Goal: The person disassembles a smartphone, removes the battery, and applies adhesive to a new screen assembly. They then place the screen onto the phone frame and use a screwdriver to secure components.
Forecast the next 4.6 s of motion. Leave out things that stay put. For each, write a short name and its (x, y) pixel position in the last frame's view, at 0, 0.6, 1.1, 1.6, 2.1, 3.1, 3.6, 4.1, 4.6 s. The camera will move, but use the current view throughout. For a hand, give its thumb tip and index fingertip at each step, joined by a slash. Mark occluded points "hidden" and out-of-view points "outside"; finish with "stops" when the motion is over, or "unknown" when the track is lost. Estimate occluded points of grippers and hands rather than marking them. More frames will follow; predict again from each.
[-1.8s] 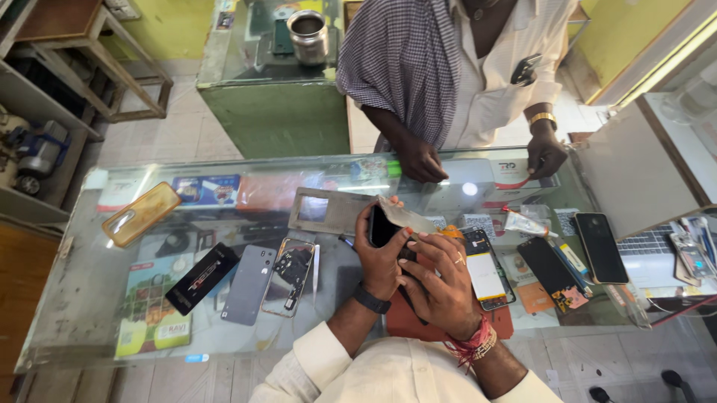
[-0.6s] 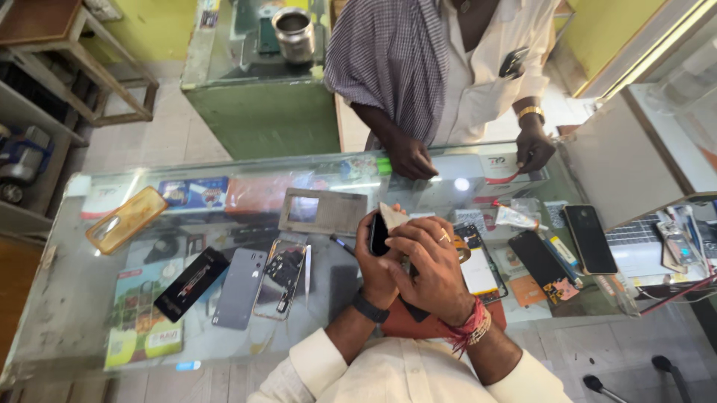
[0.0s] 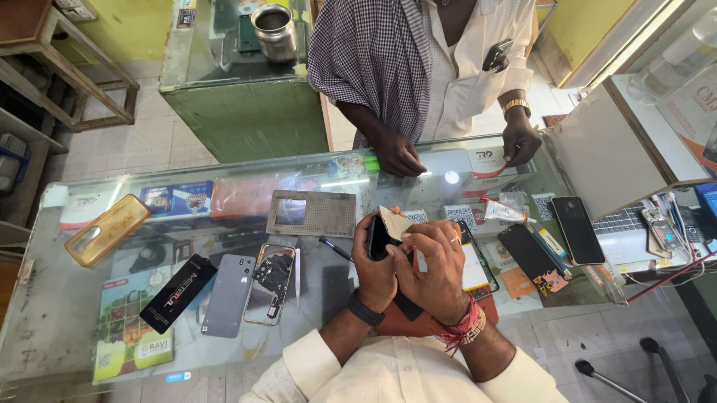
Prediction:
phone screen assembly with orange flex cable: (380, 241) (383, 244) (403, 267) (399, 264) (399, 251) (400, 265) (414, 289) (376, 278) (359, 281)
clear screen film: (398, 225) (407, 230) (429, 257) (431, 263) (424, 244) (424, 250) (437, 273) (510, 372) (496, 346)
left hand: (405, 241)/(383, 211) (408, 244)/(385, 212) (409, 261)/(401, 222) (422, 271)/(409, 229) (426, 260)/(406, 223) (411, 260)/(398, 219) (418, 278)/(416, 235) (359, 270)/(365, 235) (337, 270)/(342, 236)
right hand: (392, 245)/(409, 235) (403, 250)/(424, 247) (418, 220)/(416, 211) (418, 224)/(418, 218) (419, 217)/(417, 208) (428, 259)/(441, 235) (442, 315)/(459, 276) outside/(519, 370) (486, 355)/(503, 337)

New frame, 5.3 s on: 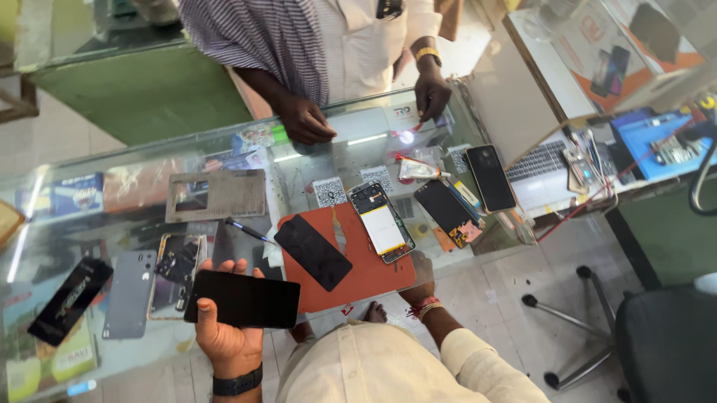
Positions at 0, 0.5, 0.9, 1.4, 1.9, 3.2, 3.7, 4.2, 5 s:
phone screen assembly with orange flex cable: (243, 300) (253, 289) (237, 264) (176, 265) (193, 272) (186, 256) (155, 292) (267, 245) (287, 249)
black Super X screen protector: (313, 253) (313, 253) (313, 253) (282, 245) (289, 237) (378, 204) (410, 204) (418, 203) (351, 285)
left hand: (203, 301)/(208, 264) (181, 282)/(226, 246) (180, 236)/(224, 212) (90, 258)/(168, 217) (118, 264)/(175, 226) (124, 272)/(201, 218) (115, 251)/(163, 251) (230, 249)/(298, 226) (260, 250)/(317, 235)
right hand: (385, 259)/(388, 248) (380, 284)/(385, 266) (358, 331)/(364, 335) (293, 270)/(321, 240) (298, 271)/(324, 237) (289, 285)/(288, 280) (415, 216)/(441, 206) (414, 218)/(443, 210) (335, 252)/(345, 250)

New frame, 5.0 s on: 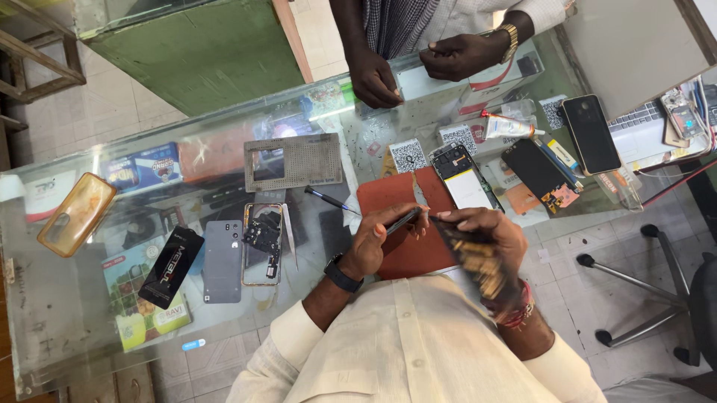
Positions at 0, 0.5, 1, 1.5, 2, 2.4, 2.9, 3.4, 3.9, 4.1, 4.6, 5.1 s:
phone screen assembly with orange flex cable: (398, 224) (403, 224) (381, 223) (369, 207) (383, 210) (390, 207) (386, 203) (388, 201) (388, 200) (386, 201) stops
grey and black phone frame: hidden hidden hidden (378, 208) (388, 207) stops
black Super X screen protector: (479, 263) (441, 290) (462, 194) (399, 193) stops
left hand: (376, 226)/(423, 207) (382, 225)/(419, 207) (355, 210)/(398, 188) (343, 167)/(349, 171) (369, 224)/(399, 183) (388, 223)/(402, 185) (393, 209)/(364, 164) (396, 210)/(365, 167) (401, 219)/(364, 164) (399, 221)/(361, 166) stops
right hand: (450, 227)/(462, 225) (426, 247)/(445, 237) (446, 213)/(460, 198) (404, 242)/(409, 208) (417, 233)/(411, 207) (394, 257)/(405, 220) (409, 237)/(408, 220) (414, 225)/(406, 219) (414, 224)/(406, 219) (411, 226)/(406, 218) (409, 231)/(407, 220) (412, 234)/(415, 218)

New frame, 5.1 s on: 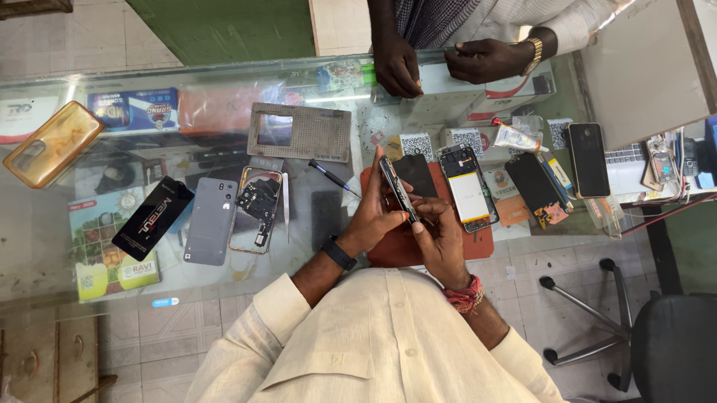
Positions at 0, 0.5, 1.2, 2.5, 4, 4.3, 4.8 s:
phone screen assembly with orange flex cable: (395, 190) (397, 194) (370, 189) (365, 182) (387, 186) (397, 195) (403, 200)
grey and black phone frame: (400, 189) (403, 192) (377, 186) (371, 181) (390, 185) (401, 193) (408, 199)
black Super X screen protector: (416, 176) (416, 176) (416, 176) (415, 188) (401, 205) (408, 214) (443, 220)
left hand: (405, 213)/(378, 145) (402, 218)/(381, 151) (377, 201)/(342, 144) (372, 190)/(333, 139) (406, 211)/(350, 149) (413, 217)/(370, 159) (408, 223)/(392, 172)
right hand: (416, 222)/(421, 207) (417, 227)/(434, 205) (427, 215)/(445, 197) (408, 218)/(448, 199) (410, 220)/(420, 223) (419, 224)/(425, 222) (430, 223)/(439, 212)

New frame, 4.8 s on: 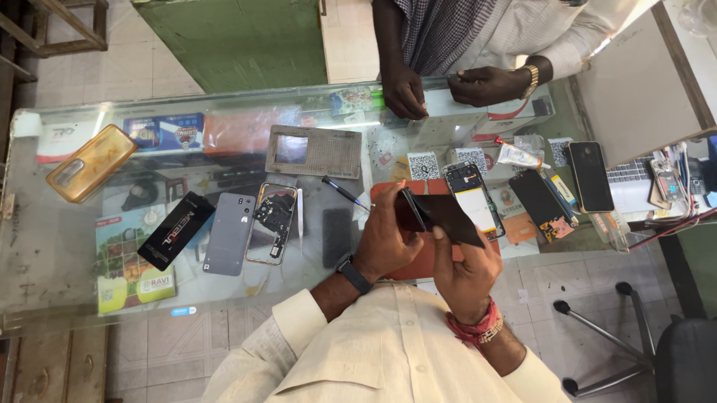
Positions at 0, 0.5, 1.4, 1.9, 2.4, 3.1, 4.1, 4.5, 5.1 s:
phone screen assembly with orange flex cable: (411, 209) (427, 220) (396, 197) (365, 189) (364, 194) (379, 196) (352, 185) (339, 190) (340, 208)
grey and black phone frame: (416, 208) (432, 217) (404, 193) (384, 195) (388, 201) (449, 212) (451, 244) (458, 246) (447, 256)
black Super X screen protector: (448, 218) (443, 224) (526, 200) (448, 217) (416, 189) stops
left hand: (416, 232)/(400, 183) (415, 232)/(417, 194) (408, 221)/(388, 175) (365, 199)/(395, 178) (377, 216)/(390, 181) (387, 213)/(375, 159) (383, 204)/(350, 153) (358, 204)/(347, 160) (348, 222)/(356, 184)
right hand: (437, 227)/(444, 216) (454, 222)/(454, 214) (518, 216)/(529, 212) (459, 241)/(450, 228) (411, 232)/(427, 198) (412, 240)/(445, 194) (407, 253)/(448, 211) (421, 260)/(459, 217) (414, 270)/(451, 224)

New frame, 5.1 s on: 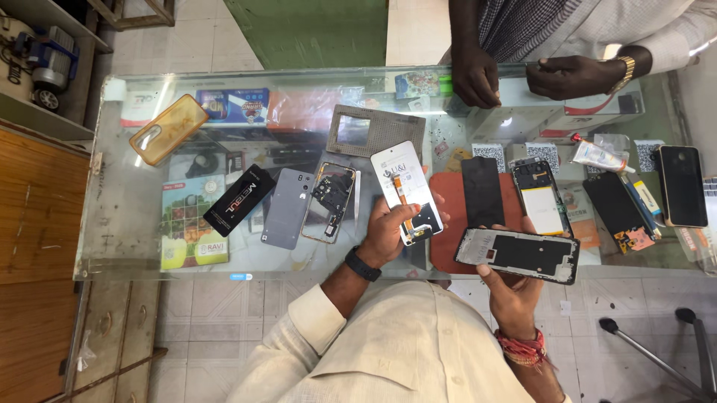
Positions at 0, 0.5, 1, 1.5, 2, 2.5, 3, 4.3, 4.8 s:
phone screen assembly with orange flex cable: (407, 193) (397, 200) (387, 209) (381, 217) (383, 215) (376, 219) (364, 214) (379, 212) (385, 198)
grey and black phone frame: (518, 254) (503, 245) (486, 211) (480, 211) (481, 210) (483, 210) (496, 205) (468, 220) (451, 225)
left hand: (414, 208)/(424, 170) (407, 220)/(415, 182) (392, 228)/(406, 196) (385, 235)/(395, 211) (386, 233)/(396, 209) (382, 231)/(380, 208) (365, 229)/(350, 191) (380, 230)/(362, 189) (414, 244)/(411, 214)
right hand: (479, 265)/(525, 221) (470, 258)/(515, 214) (487, 236)/(472, 207) (489, 235)/(470, 207) (495, 233)/(473, 204) (495, 232)/(472, 204) (526, 219)/(493, 197) (480, 229)/(470, 227) (475, 236)/(466, 231)

